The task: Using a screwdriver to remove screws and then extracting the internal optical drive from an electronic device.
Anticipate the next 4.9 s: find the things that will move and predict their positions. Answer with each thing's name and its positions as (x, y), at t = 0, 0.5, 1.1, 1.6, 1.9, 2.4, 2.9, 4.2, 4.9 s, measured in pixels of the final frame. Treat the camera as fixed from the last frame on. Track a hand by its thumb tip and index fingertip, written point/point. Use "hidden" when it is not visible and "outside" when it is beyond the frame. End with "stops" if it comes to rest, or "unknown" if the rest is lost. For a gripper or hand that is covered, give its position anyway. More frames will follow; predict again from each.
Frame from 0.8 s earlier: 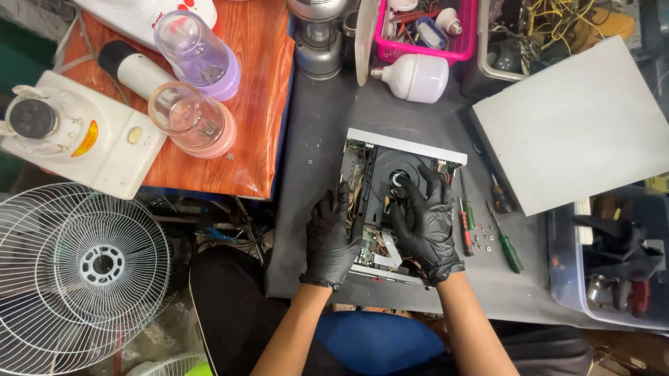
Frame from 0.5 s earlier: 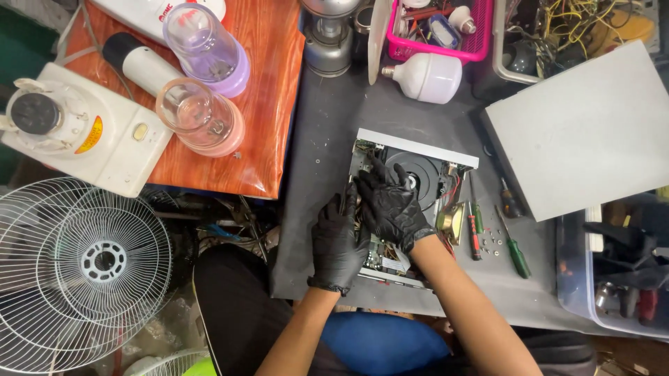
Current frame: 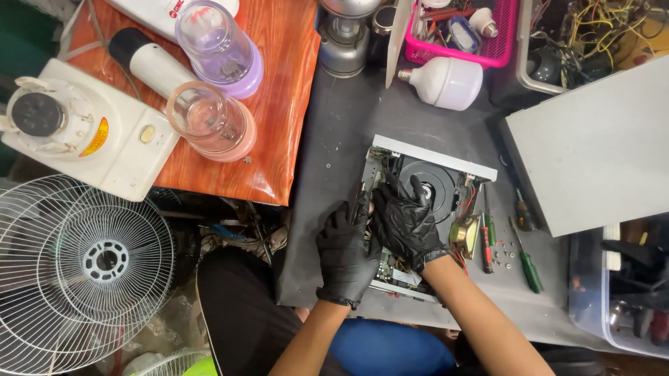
left hand: (376, 238)/(370, 203) (377, 237)/(370, 202) (380, 241)/(367, 198) (452, 238)/(432, 185) (452, 245)/(437, 195) (450, 237)/(436, 192) (453, 229)/(438, 187) (439, 256)/(452, 207) (440, 255)/(450, 213)
right hand: (408, 177)/(384, 170) (412, 180)/(386, 172) (467, 213)/(465, 187) (465, 232)/(466, 203) (463, 231)/(461, 201) (473, 255)/(467, 246) (446, 245)/(454, 242) (453, 250)/(457, 238) (458, 250)/(461, 239)

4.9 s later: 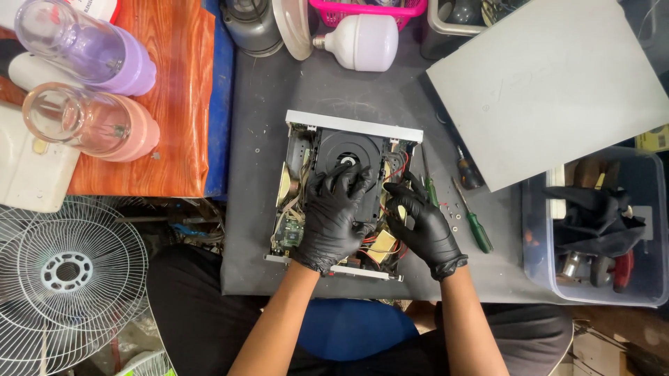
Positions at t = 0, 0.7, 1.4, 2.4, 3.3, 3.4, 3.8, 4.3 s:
green-handled screwdriver: (474, 219) (474, 219) (474, 219) (474, 219) (468, 211) (466, 208) (465, 208) (480, 219)
left hand: (371, 224)/(374, 180) (371, 226)/(372, 180) (373, 225)/(380, 186) (407, 239)/(409, 194) (389, 226)/(394, 199) (389, 226)/(394, 199) (361, 214)/(370, 185) (360, 211)/(370, 187)
right hand: (386, 217)/(387, 205) (384, 217)/(386, 205) (386, 217)/(389, 204) (463, 235)/(465, 222) (464, 219)/(465, 216) (461, 217)/(463, 216) (456, 215)/(459, 216) (465, 234)/(454, 227)

